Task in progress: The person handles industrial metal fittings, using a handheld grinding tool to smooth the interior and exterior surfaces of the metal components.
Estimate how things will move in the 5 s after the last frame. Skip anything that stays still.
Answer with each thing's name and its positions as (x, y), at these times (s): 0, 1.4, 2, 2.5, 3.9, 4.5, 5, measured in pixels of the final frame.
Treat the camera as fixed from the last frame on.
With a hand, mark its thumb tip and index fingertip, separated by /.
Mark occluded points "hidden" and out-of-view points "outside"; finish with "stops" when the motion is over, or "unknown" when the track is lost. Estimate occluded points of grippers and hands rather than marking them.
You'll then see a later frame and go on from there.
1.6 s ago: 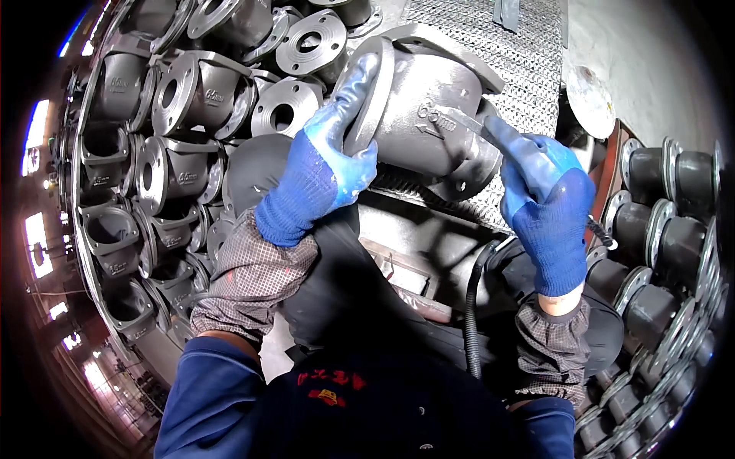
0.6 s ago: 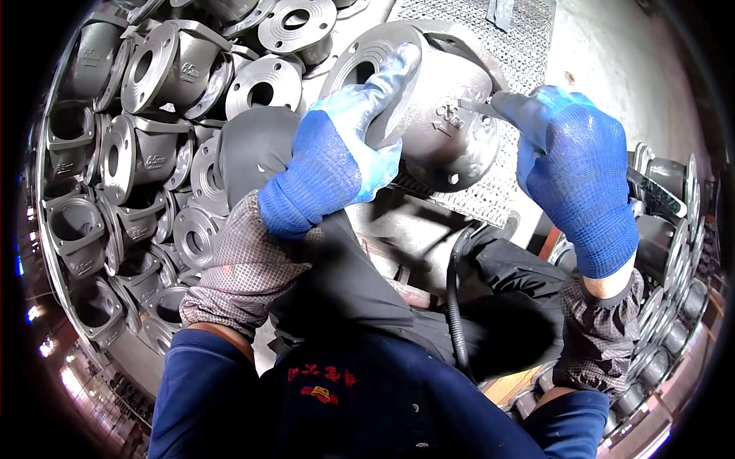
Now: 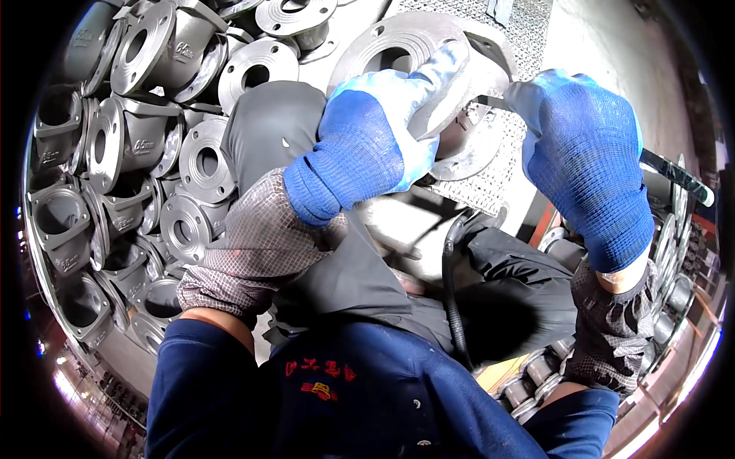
gray flanged metal valve body: (431, 90) (435, 81) (435, 82) (436, 82) (433, 84) (432, 82) (406, 72)
long thin metal scraper blade: (591, 135) (467, 154) (468, 153) (462, 151) (529, 161) (499, 165) (473, 145)
left hand: (432, 132)/(453, 54) (386, 114)/(402, 33) (388, 114)/(405, 35) (392, 117)/(404, 37) (390, 120)/(400, 39) (380, 114)/(387, 38) (352, 109)/(341, 40)
right hand: (543, 126)/(524, 94) (462, 158)/(465, 123) (463, 157)/(465, 122) (461, 159)/(461, 125) (510, 145)/(489, 109) (492, 161)/(479, 122) (451, 139)/(446, 110)

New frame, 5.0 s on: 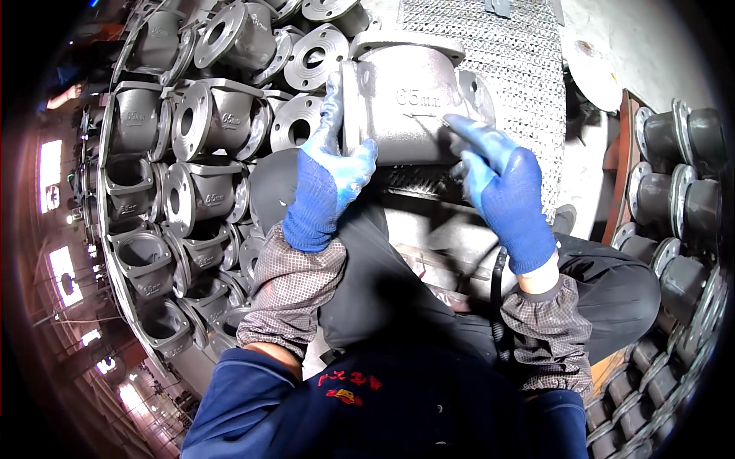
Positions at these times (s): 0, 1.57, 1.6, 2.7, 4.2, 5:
gray flanged metal valve body: (410, 101) (443, 108) (446, 106) (419, 118) (437, 121) (437, 120)
long thin metal scraper blade: (488, 155) (494, 207) (495, 207) (493, 186) (502, 166) (500, 165)
left hand: (369, 148)/(345, 89) (419, 140)/(381, 69) (417, 134)/(380, 67) (378, 143)/(343, 95) (429, 170)/(388, 83) (440, 174)/(395, 81)
right hand: (465, 154)/(451, 127) (510, 139)/(500, 125) (509, 140)/(500, 125) (503, 157)/(502, 142) (506, 178)/(500, 139) (503, 177)/(495, 138)

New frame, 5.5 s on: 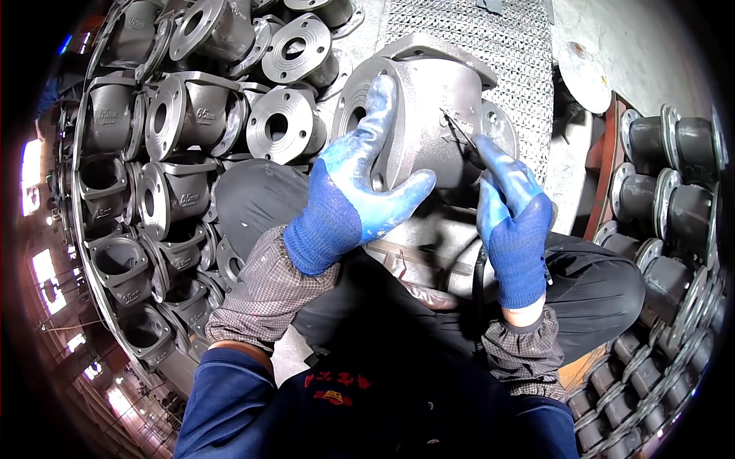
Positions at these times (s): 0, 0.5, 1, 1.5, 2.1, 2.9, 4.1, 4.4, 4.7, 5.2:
gray flanged metal valve body: (427, 119) (426, 120) (421, 111) (409, 121) (432, 169) (412, 157) (443, 145) (443, 147) (443, 144) (437, 146)
long thin metal scraper blade: (489, 168) (529, 169) (470, 217) (465, 217) (485, 245) (490, 189) (582, 188) (599, 161) (607, 168) (603, 163)
left hand: (419, 179)/(384, 87) (414, 180)/(381, 92) (390, 124)/(350, 67) (331, 116)/(328, 83) (379, 122)/(388, 94) (343, 122)/(345, 101) (357, 119)/(377, 103) (364, 152)/(374, 124) (368, 166)/(365, 118) (364, 175)/(349, 126)
right hand: (491, 179)/(486, 142) (526, 166)/(521, 133) (495, 146)/(489, 129) (498, 142)/(487, 125) (516, 155)/(494, 149) (494, 155)/(494, 141) (575, 182)/(574, 173) (595, 146)/(595, 134) (598, 139)/(598, 127) (595, 134)/(593, 124)

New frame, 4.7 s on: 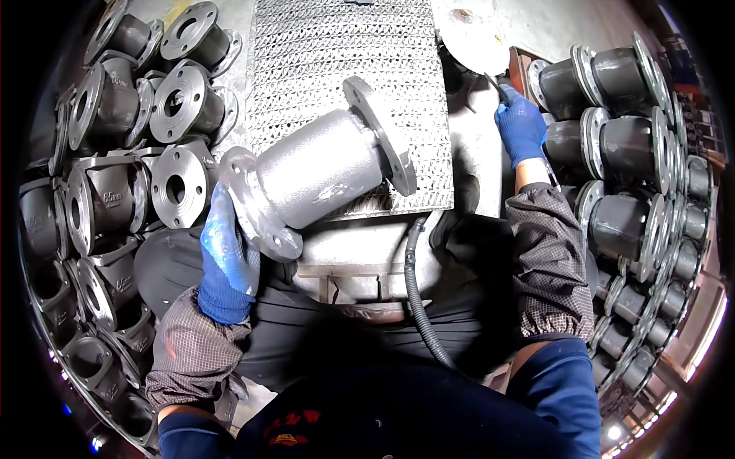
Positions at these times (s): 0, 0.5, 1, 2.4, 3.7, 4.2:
long thin metal scraper blade: (520, 126) (515, 122) (519, 116) (327, 265) (335, 290) (332, 298)
left hand: (250, 216)/(232, 170) (254, 222)/(226, 178) (247, 215)/(245, 167) (239, 186)/(265, 175) (243, 178)/(268, 173) (235, 182)/(270, 171)
right hand: (503, 100)/(501, 88) (499, 96)/(495, 86) (505, 88)/(491, 90) (324, 267)/(313, 232) (323, 268)/(318, 236) (310, 271)/(308, 236)

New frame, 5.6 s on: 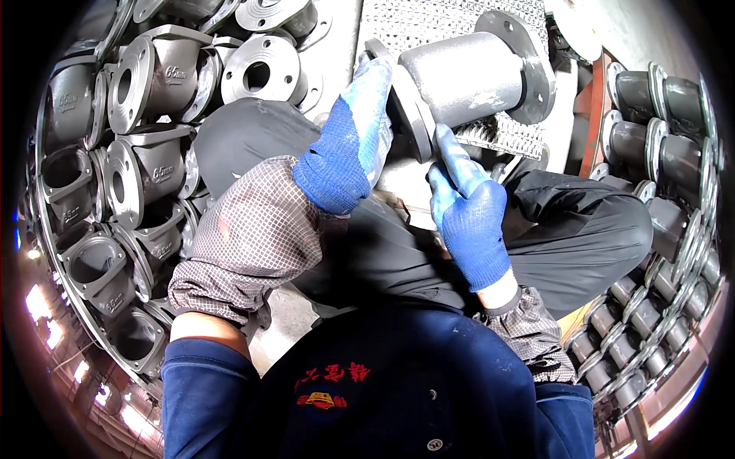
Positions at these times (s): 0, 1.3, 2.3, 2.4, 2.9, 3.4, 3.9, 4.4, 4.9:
long thin metal scraper blade: (454, 178) (463, 197) (453, 200) (457, 200) (451, 199) (557, 151) (612, 113) (540, 121) (516, 161)
left hand: (379, 64)/(402, 71) (365, 72)/(385, 75) (374, 62)/(394, 66) (375, 62)/(393, 73) (374, 61)/(393, 66) (408, 59)/(387, 29) (469, 219)/(435, 222) (335, 74)/(352, 74) (379, 64)/(387, 29)
right hand: (440, 174)/(444, 132) (461, 164)/(437, 148) (432, 149)/(428, 129) (434, 153)/(429, 132) (438, 151)/(432, 126) (546, 105)/(527, 71) (625, 77)/(611, 40) (539, 65)/(534, 52) (525, 67)/(502, 63)

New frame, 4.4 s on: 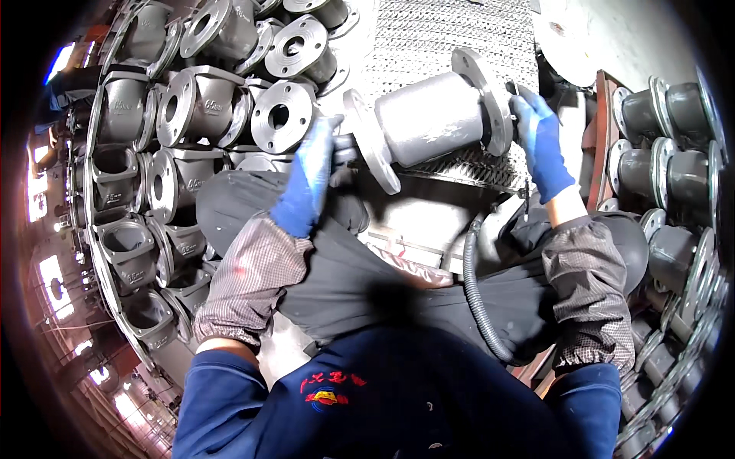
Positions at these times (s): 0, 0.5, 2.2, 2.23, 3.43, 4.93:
gray flanged metal valve body: (428, 118) (422, 129) (385, 106) (387, 105) (442, 107) (393, 142)
long thin metal scraper blade: (525, 155) (501, 197) (518, 107) (523, 104) (577, 127) (496, 120)
left hand: (328, 119)/(347, 119) (352, 110)/(355, 82) (311, 58)/(327, 62) (312, 58)/(327, 62) (476, 124)/(471, 71) (291, 81)/(336, 86)
right hand: (517, 98)/(516, 86) (503, 102)/(484, 101) (503, 102)/(489, 99) (512, 92)/(497, 90) (573, 91)/(549, 83) (486, 84)/(464, 89)

